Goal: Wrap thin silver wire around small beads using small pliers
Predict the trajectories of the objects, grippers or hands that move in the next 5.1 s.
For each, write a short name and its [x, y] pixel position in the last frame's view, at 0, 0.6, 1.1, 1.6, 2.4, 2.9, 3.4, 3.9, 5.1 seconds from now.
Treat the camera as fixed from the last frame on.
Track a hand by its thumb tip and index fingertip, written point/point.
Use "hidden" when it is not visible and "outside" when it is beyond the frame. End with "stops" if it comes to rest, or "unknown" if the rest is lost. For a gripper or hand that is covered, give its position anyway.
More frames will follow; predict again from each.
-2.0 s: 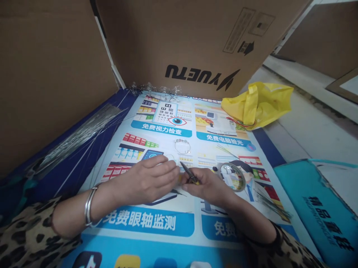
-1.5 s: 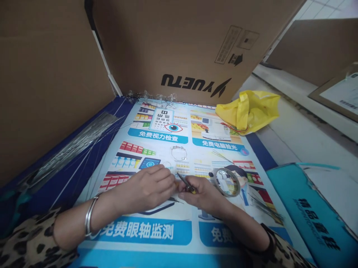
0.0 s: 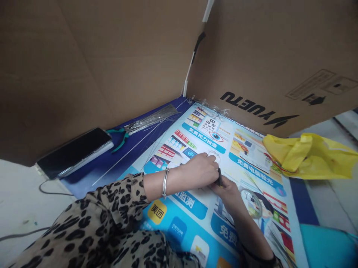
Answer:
small dark pliers: [220, 177] [217, 169] [226, 168] [230, 168] [232, 169] [232, 169] [230, 167] [215, 168] [214, 169]
beaded silver wire piece: hidden [213, 164] [212, 164] [213, 166] [214, 168] [215, 169] [213, 161] [207, 158] [205, 163]
left hand: [213, 176]/[210, 178] [208, 163]/[207, 164] [205, 158]/[207, 162] [211, 161]/[211, 163] [215, 163]/[213, 164] [215, 165]/[214, 164] [214, 150]/[210, 154] [209, 146]/[208, 148] [208, 151]/[209, 152]
right hand: [210, 183]/[210, 182] [211, 175]/[209, 173] [215, 171]/[215, 169] [217, 171]/[217, 169] [219, 170]/[220, 168] [219, 169]/[220, 169] [220, 168]/[217, 168] [218, 171]/[218, 165] [221, 171]/[217, 164]

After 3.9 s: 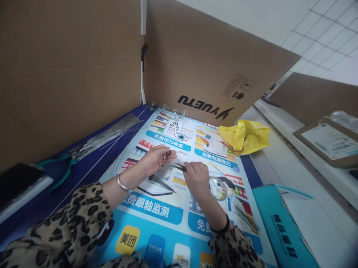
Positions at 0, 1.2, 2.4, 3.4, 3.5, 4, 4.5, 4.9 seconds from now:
beaded silver wire piece: [172, 161] [172, 166] [173, 164] [174, 160] [174, 161] [171, 168] stops
left hand: [170, 149]/[170, 151] [172, 153]/[172, 154] [175, 153]/[171, 156] [175, 152]/[172, 157] [173, 151]/[170, 155] [176, 157]/[174, 158] [177, 159]/[176, 160] [177, 159]/[175, 161]
right hand: [185, 169]/[184, 164] [187, 169]/[183, 163] [185, 170]/[182, 164] [180, 171]/[179, 170] [184, 169]/[182, 165] stops

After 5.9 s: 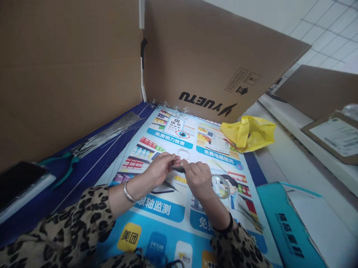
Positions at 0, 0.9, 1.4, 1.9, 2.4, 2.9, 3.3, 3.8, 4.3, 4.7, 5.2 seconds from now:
small dark pliers: [181, 169] [182, 170] [184, 169] [191, 164] [188, 164] [185, 165] [191, 164] [198, 158] [188, 141] [184, 142] [188, 147]
beaded silver wire piece: [173, 167] [176, 168] [174, 159] [182, 167] [174, 164] [174, 164] [175, 164] [181, 162] [176, 150] stops
left hand: [178, 155]/[176, 157] [182, 160]/[178, 163] [176, 150]/[174, 154] [182, 163]/[180, 166] [171, 165]/[169, 166] [169, 165]/[167, 167] [168, 165]/[168, 167] [177, 160]/[173, 159] [178, 145]/[172, 145] [175, 144]/[170, 144] [174, 144]/[172, 141]
right hand: [187, 169]/[183, 161] [180, 173]/[180, 172] [181, 171]/[180, 169] [184, 166]/[183, 166] [184, 165]/[185, 168] [182, 167]/[183, 171] [186, 165]/[187, 168] [191, 160]/[190, 161] [183, 146]/[184, 148] [178, 146]/[180, 148] [181, 148]/[181, 149]

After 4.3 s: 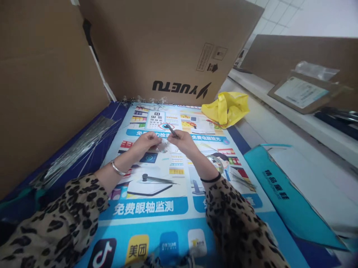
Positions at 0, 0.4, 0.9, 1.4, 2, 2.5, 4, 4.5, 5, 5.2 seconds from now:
small dark pliers: [173, 132] [169, 134] [174, 138] [178, 137] [179, 136] [179, 135] [169, 143] stops
left hand: [164, 139]/[157, 141] [160, 138]/[154, 140] [159, 139]/[157, 137] [162, 140]/[160, 142] [162, 140]/[158, 142] [163, 141]/[161, 142] [158, 137]/[157, 140] [160, 140]/[158, 143] [159, 141]/[157, 143] [155, 137]/[154, 140]
right hand: [169, 138]/[170, 140] [164, 140]/[166, 141] [168, 141]/[168, 143] [171, 139]/[171, 140] [171, 138]/[172, 140] [171, 138]/[172, 140] [171, 144]/[168, 142] stops

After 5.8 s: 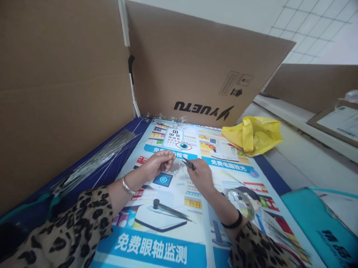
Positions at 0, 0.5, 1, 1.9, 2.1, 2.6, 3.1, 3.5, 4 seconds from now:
left hand: [174, 157]/[172, 160] [179, 161]/[175, 165] [177, 159]/[174, 162] [179, 160]/[175, 165] [179, 160]/[175, 165] [179, 161]/[175, 165] stops

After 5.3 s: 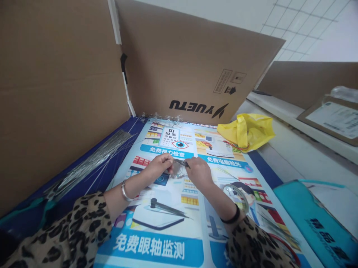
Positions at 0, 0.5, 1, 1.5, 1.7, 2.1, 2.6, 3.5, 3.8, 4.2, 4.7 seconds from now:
small dark pliers: [183, 163] [184, 163] [185, 162] [186, 162] [184, 164] [183, 163] [182, 164] [188, 162] [190, 159] stops

